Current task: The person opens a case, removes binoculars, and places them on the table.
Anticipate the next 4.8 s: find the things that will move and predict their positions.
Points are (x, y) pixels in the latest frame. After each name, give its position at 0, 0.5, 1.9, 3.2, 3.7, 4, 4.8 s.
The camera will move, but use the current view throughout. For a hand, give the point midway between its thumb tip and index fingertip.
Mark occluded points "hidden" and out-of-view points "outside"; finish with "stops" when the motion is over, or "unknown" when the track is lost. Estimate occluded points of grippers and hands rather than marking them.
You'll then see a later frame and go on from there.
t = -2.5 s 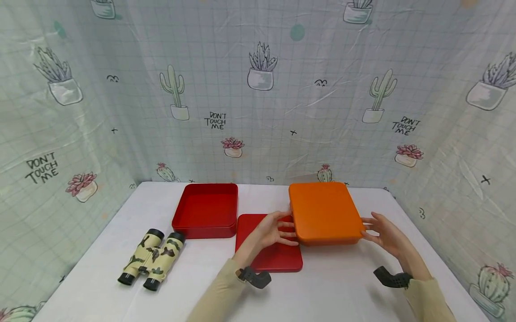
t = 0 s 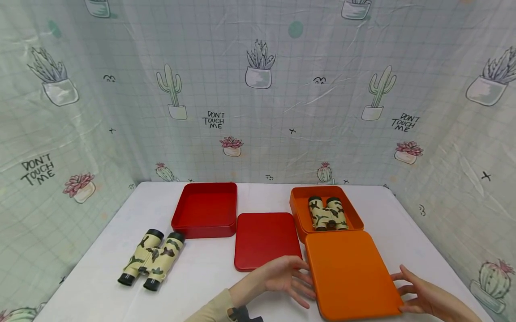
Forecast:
left hand: (309, 269) (310, 272) (307, 272) (300, 247) (299, 232) (296, 224) (308, 222)
right hand: (393, 280) (393, 283) (399, 281) (389, 262) (372, 245) (364, 234) (346, 210)

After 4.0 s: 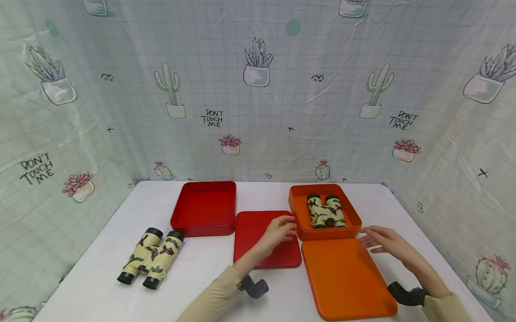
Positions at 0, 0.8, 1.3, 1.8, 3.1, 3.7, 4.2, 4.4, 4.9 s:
camouflage binoculars: (326, 211) (326, 211) (326, 211) (326, 211) (326, 211) (327, 209) (327, 207) (327, 206) (335, 203)
left hand: (294, 222) (307, 220) (311, 231) (307, 233) unknown
right hand: (361, 232) (344, 208) (329, 208) (321, 211) (317, 209) (315, 208) (315, 207) (316, 206) (324, 200)

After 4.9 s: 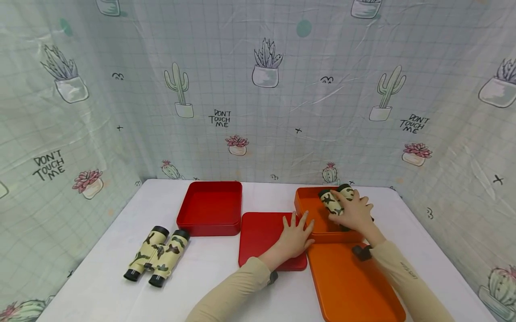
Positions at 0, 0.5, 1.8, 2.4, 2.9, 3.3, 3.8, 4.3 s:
camouflage binoculars: (343, 206) (348, 205) (388, 217) (393, 219) (387, 220) (387, 223) (387, 224) hidden
right hand: (331, 203) (336, 203) (374, 212) (378, 213) (373, 216) (374, 219) (374, 220) unknown

